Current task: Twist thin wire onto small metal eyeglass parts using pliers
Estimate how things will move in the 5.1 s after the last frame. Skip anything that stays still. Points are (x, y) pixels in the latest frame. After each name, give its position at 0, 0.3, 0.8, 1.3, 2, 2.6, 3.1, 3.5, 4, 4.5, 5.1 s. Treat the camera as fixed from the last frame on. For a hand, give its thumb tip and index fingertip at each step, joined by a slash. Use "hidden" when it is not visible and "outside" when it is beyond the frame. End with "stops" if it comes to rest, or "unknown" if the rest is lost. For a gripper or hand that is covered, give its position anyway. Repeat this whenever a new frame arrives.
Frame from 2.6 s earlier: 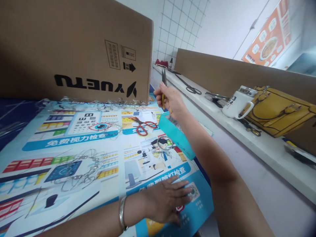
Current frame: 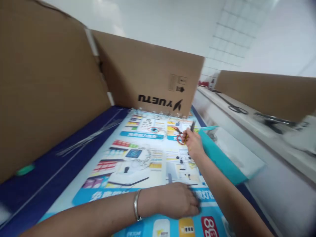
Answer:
yellow-handled needle-nose pliers: (191, 134) (164, 140) (153, 148) (150, 151) (149, 153) (159, 144) (157, 144) (153, 147) (152, 148) stops
thin wire strand with small metal parts: (144, 158) (144, 158) (144, 158) (144, 158) (143, 162) (150, 155) (146, 149) stops
left hand: (193, 217)/(198, 217) (150, 208)/(152, 212) (117, 175)/(117, 175) (119, 179)/(117, 182) (138, 150)/(141, 152) (153, 141)/(155, 143) (145, 129)/(146, 134) (145, 131)/(148, 134) (145, 131)/(148, 135) (145, 131)/(146, 136) (145, 133)/(147, 138)
right hand: (187, 129)/(184, 133) (161, 138)/(159, 141) (148, 149)/(149, 151) (146, 152)/(146, 153) (145, 154)/(145, 156) (154, 143)/(156, 146) (154, 143)/(152, 150) (150, 145)/(148, 153) (149, 146)/(147, 156) (149, 148)/(147, 158) (148, 149)/(146, 158)

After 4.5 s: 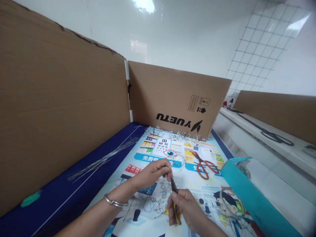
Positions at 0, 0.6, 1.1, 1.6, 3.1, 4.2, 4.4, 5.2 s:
left hand: (170, 169)/(171, 175) (170, 172)/(172, 178) (169, 165)/(168, 169) (169, 170)/(168, 175) (170, 172)/(173, 176) (169, 173)/(171, 178) (169, 174)/(171, 178) (170, 174)/(172, 175)
right hand: (173, 192)/(168, 207) (171, 194)/(168, 209) (172, 191)/(177, 202) (175, 191)/(179, 195) (176, 191)/(172, 205) (174, 192)/(172, 206) (173, 192)/(172, 206) (176, 189)/(172, 202)

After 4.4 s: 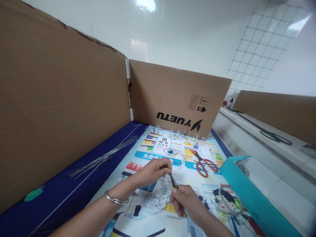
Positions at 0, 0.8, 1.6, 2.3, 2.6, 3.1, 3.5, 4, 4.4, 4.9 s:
yellow-handled needle-nose pliers: (176, 190) (178, 188) (184, 184) (185, 185) (185, 185) (185, 185) (185, 183) (178, 190) stops
thin wire strand with small metal parts: (164, 184) (164, 182) (170, 188) (172, 189) (172, 189) (171, 190) (170, 190) (165, 183) stops
left hand: (169, 171)/(171, 174) (171, 170)/(172, 171) (174, 181)/(176, 182) (177, 181)/(179, 179) (176, 178)/(178, 180) (176, 179)/(176, 183) (176, 177)/(176, 181) (172, 164)/(173, 167) (173, 168)/(174, 170) (173, 169)/(175, 171)
right hand: (173, 188)/(172, 201) (176, 185)/(172, 197) (180, 183)/(178, 190) (178, 183)/(178, 187) (178, 184)/(178, 188) (178, 184)/(178, 188) (179, 183)/(178, 187) (177, 187)/(171, 198) stops

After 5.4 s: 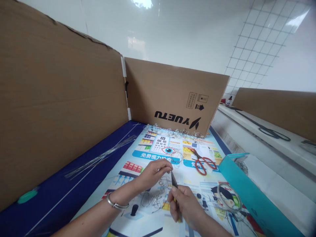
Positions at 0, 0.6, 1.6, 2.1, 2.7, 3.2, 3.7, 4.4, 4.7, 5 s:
right hand: (173, 187)/(169, 199) (171, 188)/(169, 202) (174, 186)/(170, 199) (174, 185)/(171, 199) (172, 189)/(171, 202) (171, 190)/(169, 203) (174, 188)/(179, 198) (174, 190)/(176, 195) stops

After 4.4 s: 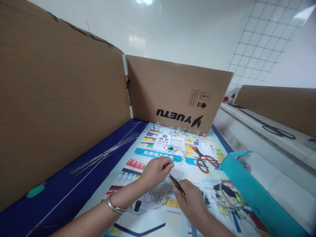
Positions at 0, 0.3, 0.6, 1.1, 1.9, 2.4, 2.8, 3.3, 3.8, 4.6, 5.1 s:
left hand: (172, 164)/(172, 169) (172, 164)/(173, 169) (174, 167)/(174, 171) (174, 166)/(175, 170) (176, 172)/(177, 178) (173, 174)/(173, 176) (175, 177)/(174, 180) (172, 168)/(171, 172) (172, 165)/(172, 169) stops
right hand: (177, 187)/(179, 192) (177, 187)/(179, 192) (177, 187)/(179, 193) (176, 188)/(180, 195) (175, 190)/(179, 197) (175, 190)/(181, 199) (175, 194)/(184, 200) (176, 189)/(184, 198) (174, 187)/(174, 200) stops

